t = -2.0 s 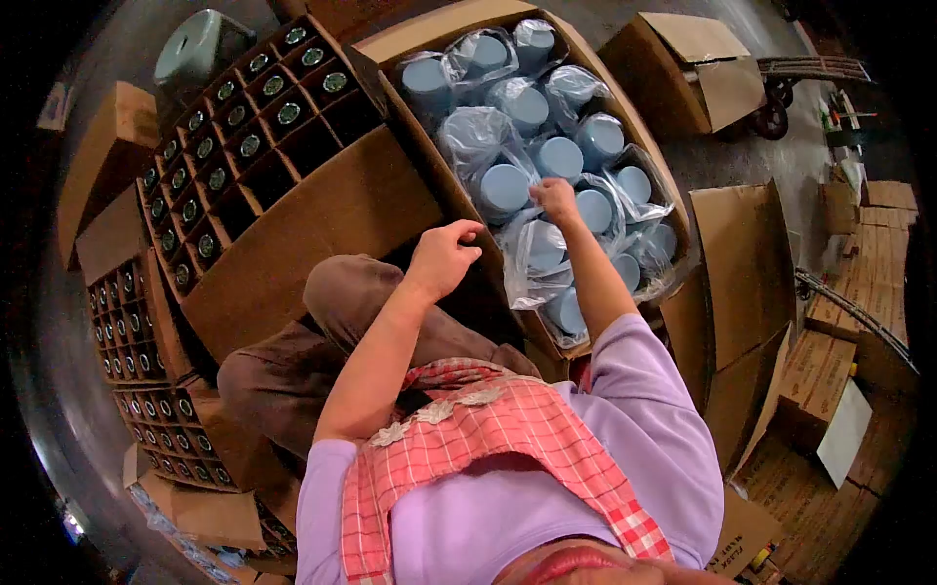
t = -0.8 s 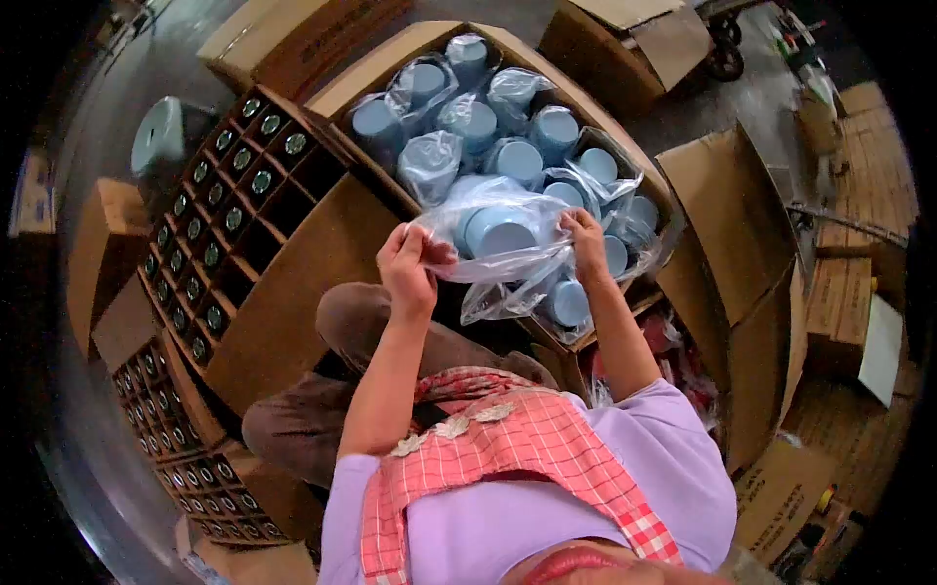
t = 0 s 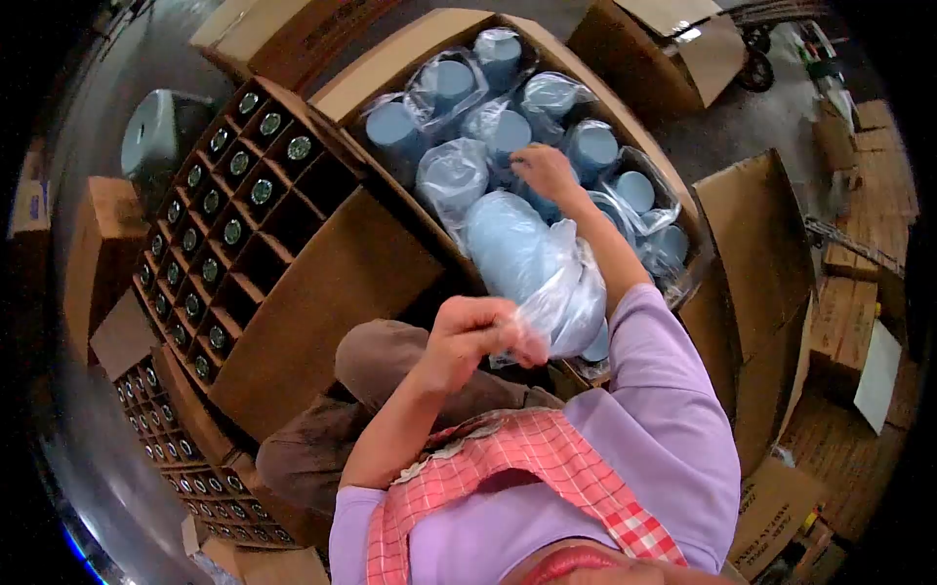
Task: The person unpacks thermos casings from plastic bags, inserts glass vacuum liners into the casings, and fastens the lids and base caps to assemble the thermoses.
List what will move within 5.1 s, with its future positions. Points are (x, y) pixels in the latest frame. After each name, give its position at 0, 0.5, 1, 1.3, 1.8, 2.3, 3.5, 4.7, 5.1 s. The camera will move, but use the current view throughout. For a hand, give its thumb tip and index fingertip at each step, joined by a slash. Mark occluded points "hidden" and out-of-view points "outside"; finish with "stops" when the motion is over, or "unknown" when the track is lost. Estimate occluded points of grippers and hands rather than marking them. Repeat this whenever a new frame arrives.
blue thermos in plastic bag: (523, 259) (492, 230) stops
blue thermos casing: (551, 184) (551, 184) (545, 196) (535, 222) (261, 491) (321, 487) (285, 508) (200, 478) (208, 460)
clear plastic bag: (544, 195) (541, 189) (547, 195) (560, 227) (294, 499) (279, 498) (353, 497) hidden hidden
blue thermos cup lid: (554, 178) (554, 178) (505, 263) (461, 337) (376, 471) (394, 489) (382, 503) (378, 469) (378, 469)
blue ring base cap: hidden hidden hidden hidden (158, 402) (268, 419) (225, 401) (175, 430) (195, 399)
left hand: (515, 325)/(523, 341) (458, 273)/(456, 244) (455, 287)/(456, 268) (434, 267)/(441, 256) (277, 423)/(278, 384) (283, 495)/(269, 460) (347, 543)/(332, 497) (231, 524)/(226, 509) (235, 512)/(222, 511)
right hand: (517, 166)/(516, 158) (494, 192)/(496, 191) (546, 154)/(550, 156) (633, 122)/(621, 145) outside/(391, 579) (150, 381)/(168, 387) (248, 454)/(238, 426) (171, 428)/(163, 424) (177, 400)/(190, 397)

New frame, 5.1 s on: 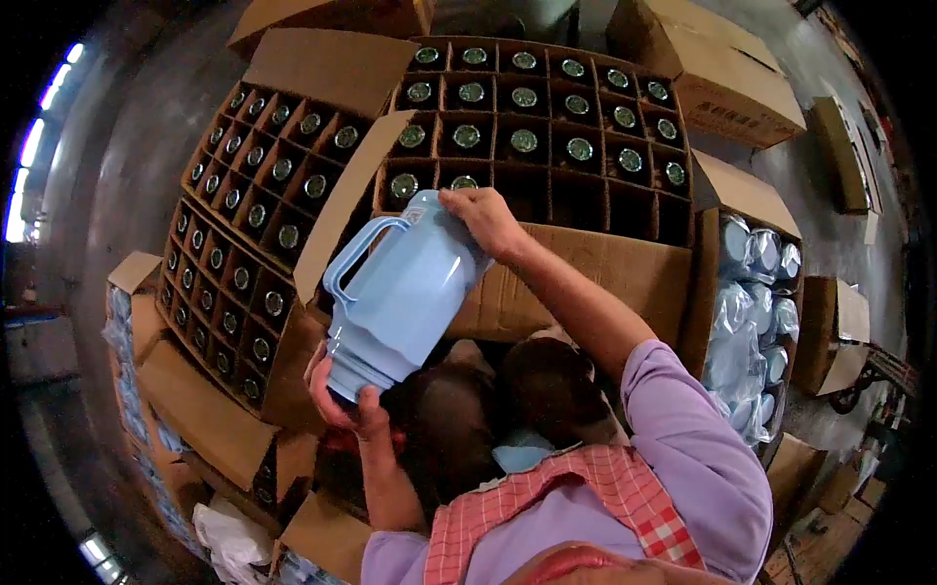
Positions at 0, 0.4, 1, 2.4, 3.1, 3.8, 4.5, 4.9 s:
blue thermos casing: (406, 297) (403, 282) (375, 301) (463, 492) (563, 473) (645, 480) (511, 374) (449, 306)
blue ring base cap: (455, 222) (419, 203) (558, 142) stops
silver glass vacuum liner: (464, 184) (464, 184) (464, 184) (551, 444) (580, 385) (605, 320) hidden hidden
left hand: (357, 384)/(322, 360) (343, 344)/(363, 322) (341, 369)/(329, 347) (365, 486)/(389, 444) (491, 584)/(407, 527) outside (401, 408)/(398, 374) (364, 352)/(376, 326)
right hand: (440, 197)/(440, 210) (447, 235)/(429, 220) (506, 164)/(495, 147) (602, 449)/(602, 439) (652, 418)/(634, 374) (677, 408)/(640, 358) (570, 324)/(548, 308) (553, 168)/(560, 146)

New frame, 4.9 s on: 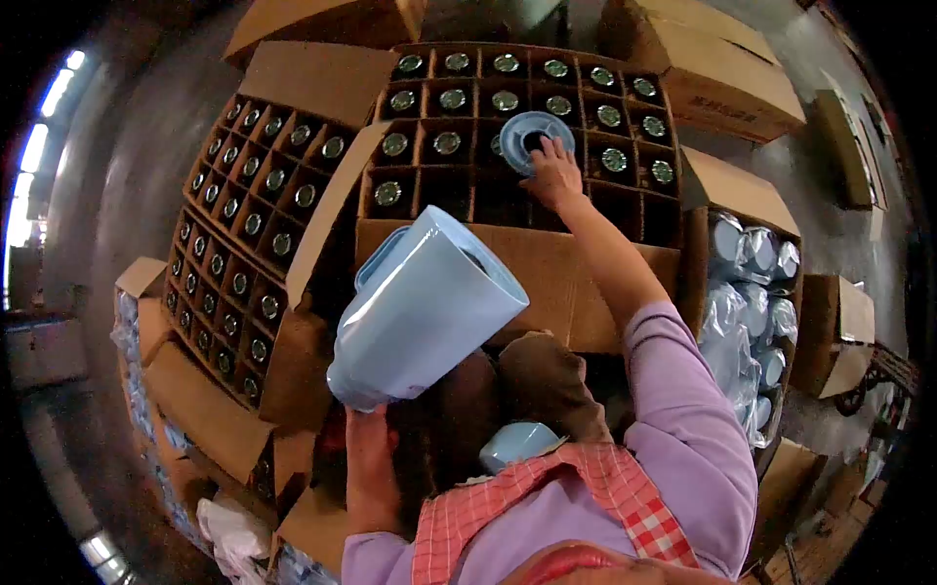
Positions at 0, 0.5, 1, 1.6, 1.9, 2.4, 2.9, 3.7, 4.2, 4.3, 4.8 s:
blue thermos casing: (425, 310) (424, 337) (464, 441) (491, 436) (522, 465) (506, 436) (516, 434) (541, 455) (580, 452) (569, 419) (423, 414)
blue ring base cap: (536, 143) (528, 306) (583, 469) (617, 392) (608, 342) (605, 336) (614, 325) (675, 400) (675, 335) (651, 319) (392, 308)
left hand: (343, 353)/(356, 330) (355, 373)/(376, 340) (371, 423)/(405, 389) (382, 442)/(383, 415) (425, 516)/(411, 506) (406, 467)/(385, 441) (407, 471)/(385, 441) (396, 468)/(389, 438) (476, 515)/(495, 522) (472, 501)/(473, 462) (350, 420)/(359, 407)
right hand: (531, 172)/(538, 149) (587, 393)/(569, 310) (603, 528)/(621, 480) (644, 422)/(621, 380) (637, 323)/(596, 332) (642, 361)/(616, 339) (665, 356)/(621, 349) (635, 445)/(635, 392) (644, 361)/(628, 331) (631, 331)/(622, 320) (563, 433)/(561, 409)

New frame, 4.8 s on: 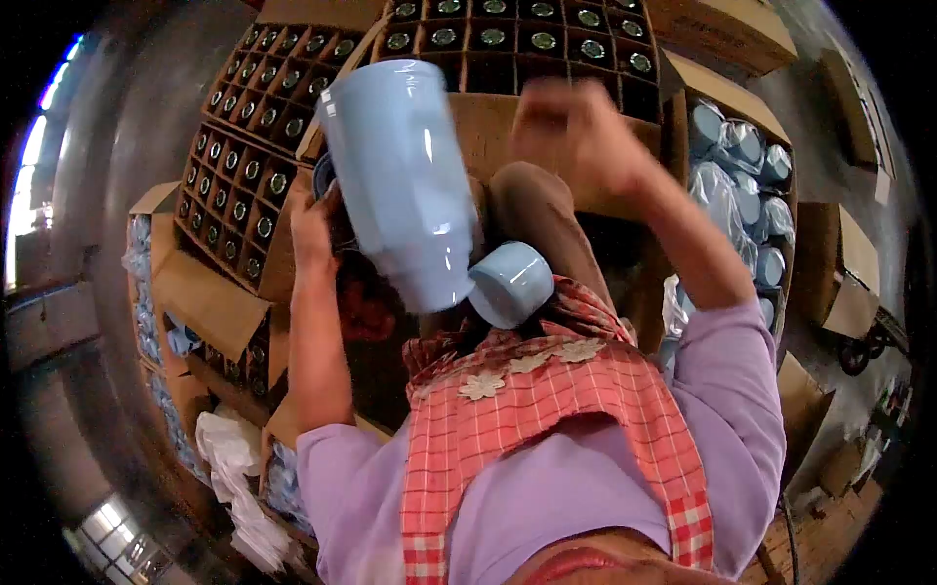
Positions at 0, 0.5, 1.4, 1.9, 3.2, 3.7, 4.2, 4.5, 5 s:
blue thermos casing: (401, 183) (389, 172) (403, 160) (437, 241) (466, 242) (478, 203) (541, 189) (670, 245) (760, 258)
clear plastic bag: hidden hidden hidden hidden (520, 109) (452, 182) (535, 188) (665, 238) (780, 282)
blue thermos cup lid: (509, 284) (562, 235) (542, 267) (499, 327) hidden hidden hidden hidden (780, 290)
blue ring base cap: (381, 78) (354, 70) (299, 57) (409, 156) (448, 178) (470, 144) (568, 112) hidden hidden
silver glass vacuum liner: hidden (442, 212) hidden hidden (447, 176) hidden hidden hidden hidden
left hand: (335, 180)/(345, 176) (358, 213)/(372, 193) (348, 205)/(339, 181) (384, 228)/(377, 208) (439, 97)/(441, 91) (452, 355)/(456, 346) (486, 409)/(485, 396) (491, 341)/(517, 326) (552, 247)/(563, 231)
right hand: (517, 143)/(513, 126) (555, 307)/(605, 196) (594, 256)/(558, 257) (604, 296)/(605, 289) (580, 80)/(575, 89) (577, 321)/(565, 318) (472, 286)/(470, 267) (742, 215)/(747, 192) (771, 293)/(775, 288)

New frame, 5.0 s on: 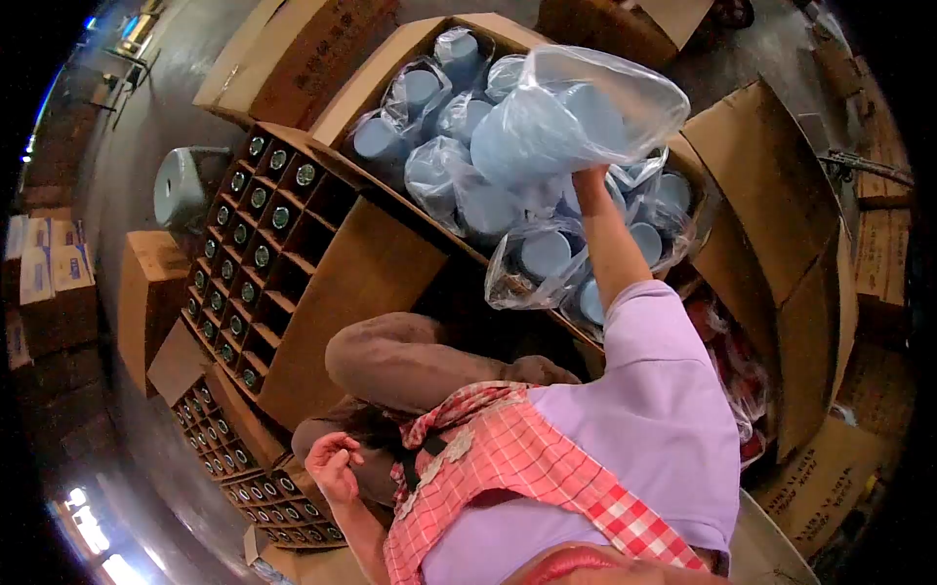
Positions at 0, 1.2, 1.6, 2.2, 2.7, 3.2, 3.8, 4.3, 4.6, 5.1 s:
blue thermos casing: (537, 135) (520, 162) stops
blue thermos casing: hidden hidden (544, 117) (281, 439) (326, 468) (325, 467) (323, 458) (271, 478) (249, 463) (263, 444)
clear plastic bag: (578, 117) (522, 162) stops
clear plastic bag: hidden hidden (555, 120) (304, 425) (307, 443) (461, 258) (452, 307) stops
blue thermos cup lid: (591, 117) (528, 156) stops
blue thermos cup lid: hidden hidden hidden (435, 450) (430, 454) (426, 457) (449, 453) (433, 431) stops
blue ring base cap: hidden hidden hidden (199, 432) (266, 432) (274, 434) (271, 385) (221, 473) (224, 402) (223, 418)
left hand: (343, 453)/(340, 434) (355, 406)/(355, 393) (306, 400)/(307, 385) (272, 466)/(277, 425) (305, 501)/(273, 457) (319, 509)/(295, 460) (391, 517)/(339, 484) (295, 516)/(292, 490) (272, 521)/(257, 513) (280, 491)/(281, 474)
right hand: (586, 135)/(585, 125) (549, 97)/(550, 88) (547, 70)/(548, 77) (391, 560)/(392, 555) (215, 371)/(220, 361) (478, 258)/(475, 246) (271, 421)/(265, 399) (259, 519)/(228, 483) (217, 414)/(220, 406) (224, 417)/(215, 412)

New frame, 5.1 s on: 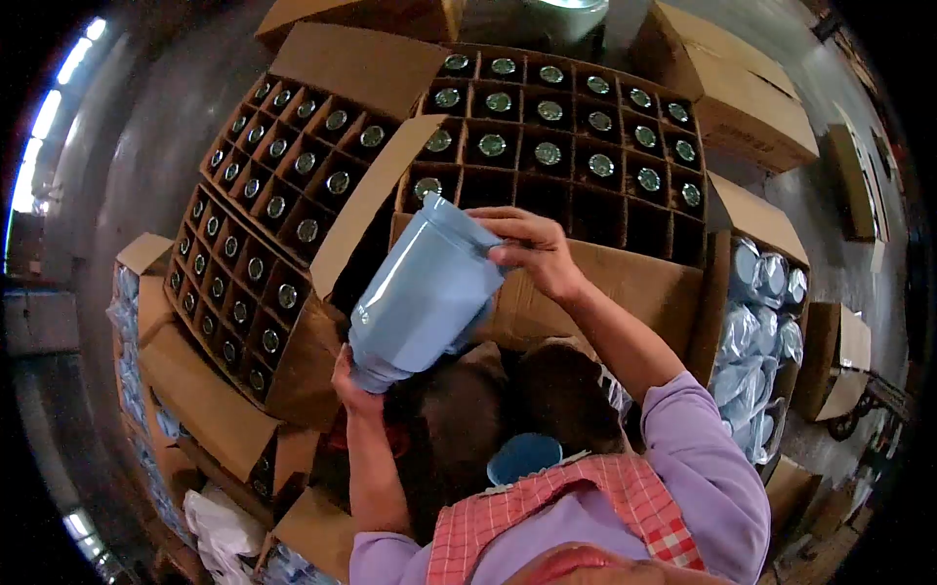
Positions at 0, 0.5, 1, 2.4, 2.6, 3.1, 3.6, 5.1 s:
blue thermos casing: (422, 297) (356, 310) (338, 327) (508, 493) (585, 481) (659, 490) (652, 487) (443, 333)
blue ring base cap: (468, 231) (551, 158) (551, 158) (551, 158) (551, 158) (551, 158) (551, 158) (600, 250)
silver glass vacuum liner: (427, 189) (427, 189) (420, 166) (609, 493) (610, 494) (613, 496) (599, 501) (497, 299)
left hand: (341, 349)/(359, 328) (312, 372)/(321, 346) (304, 395)/(302, 371) (378, 500)/(389, 441) (515, 582)/(455, 526) (637, 581)/outside (622, 583)/(619, 572) (338, 397)/(354, 361)
right hand: (495, 244)/(483, 215) (478, 184)/(466, 164) (446, 177)/(432, 130) (611, 529)/(634, 461) (665, 436)/(655, 380) (714, 426)/(678, 377) (687, 429)/(653, 379) (658, 323)/(619, 260)

